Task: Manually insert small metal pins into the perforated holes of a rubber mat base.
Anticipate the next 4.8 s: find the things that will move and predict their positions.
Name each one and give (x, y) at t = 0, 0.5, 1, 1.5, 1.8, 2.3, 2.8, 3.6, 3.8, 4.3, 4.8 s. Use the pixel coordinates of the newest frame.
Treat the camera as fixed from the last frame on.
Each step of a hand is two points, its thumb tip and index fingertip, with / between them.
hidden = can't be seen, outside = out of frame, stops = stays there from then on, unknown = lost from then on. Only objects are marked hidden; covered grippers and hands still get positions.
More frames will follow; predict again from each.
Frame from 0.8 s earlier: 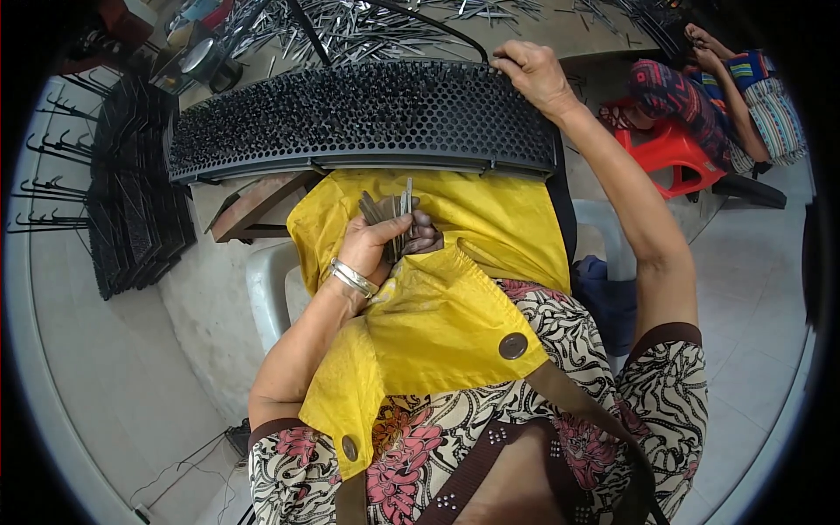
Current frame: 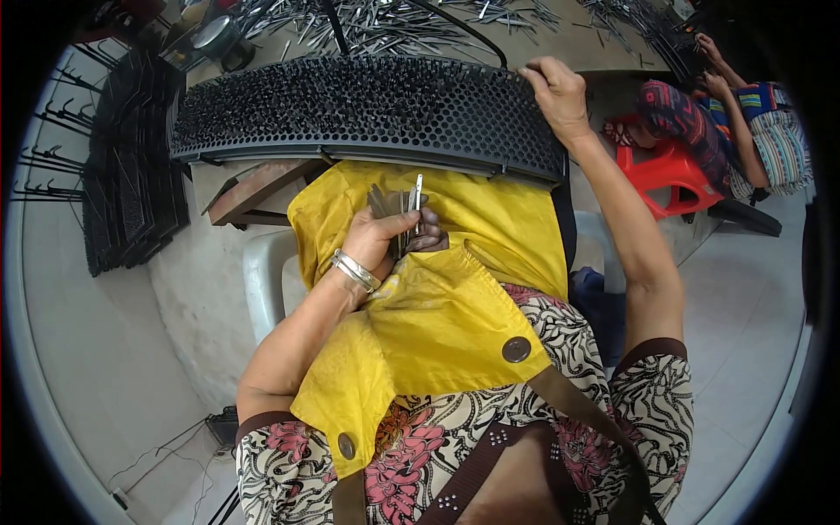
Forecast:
flat metal pin: (419, 192) (419, 184) (499, 107) (503, 65) (492, 70) hidden hidden hidden hidden hidden hidden
flat metal pin: hidden hidden hidden hidden hidden (420, 198) (491, 86) (497, 66) (496, 66) (483, 73) (470, 71)
right hand: (524, 71)/(530, 66) (446, 172)/(444, 158) (514, 92)/(516, 87) (509, 58)/(512, 55) (499, 68)/(501, 64) (428, 181)/(427, 168) (505, 72)/(508, 68) (499, 59)/(507, 53) (497, 60)/(505, 55) (499, 64)/(504, 59) (480, 67)/(484, 63)

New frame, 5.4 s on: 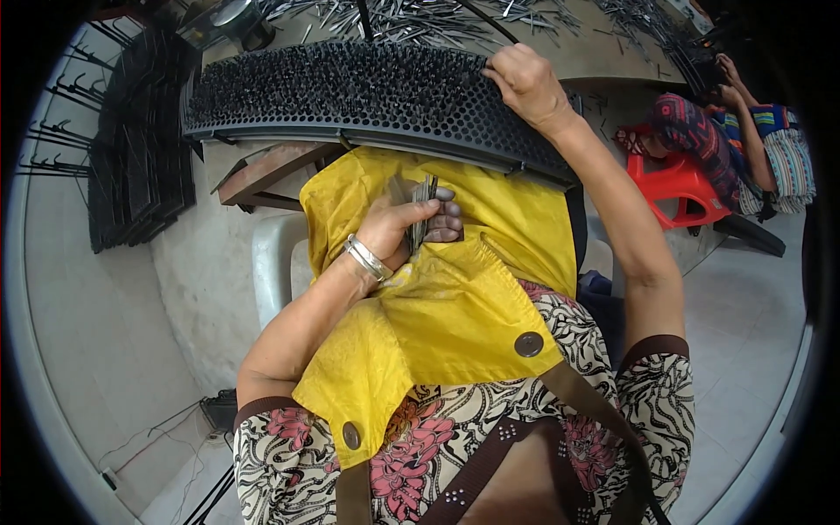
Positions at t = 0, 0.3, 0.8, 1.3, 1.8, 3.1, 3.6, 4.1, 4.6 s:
bundle of flat metal pins: (416, 206) (417, 207) (413, 206) (406, 205) (412, 206) (486, 177) (537, 161) stops
flat metal pin: hidden hidden (452, 190) (526, 66) (503, 68) hidden hidden hidden hidden
flat metal pin: hidden hidden hidden hidden hidden (507, 166) (596, 82) (563, 81) (552, 80)
left hand: (434, 201)/(445, 194) (436, 202)/(449, 197) (435, 201)/(446, 197) (426, 195)/(435, 188) (429, 201)/(442, 191) (510, 170)/(521, 172) (558, 150)/(560, 153) stops
right hand: (487, 71)/(495, 66) (471, 126)/(475, 117) (466, 166)/(465, 165) (530, 63)/(534, 60) (508, 82)/(507, 69) (520, 148)/(518, 145) (602, 85)/(605, 78) (573, 83)/(578, 75) (562, 87)/(565, 80)

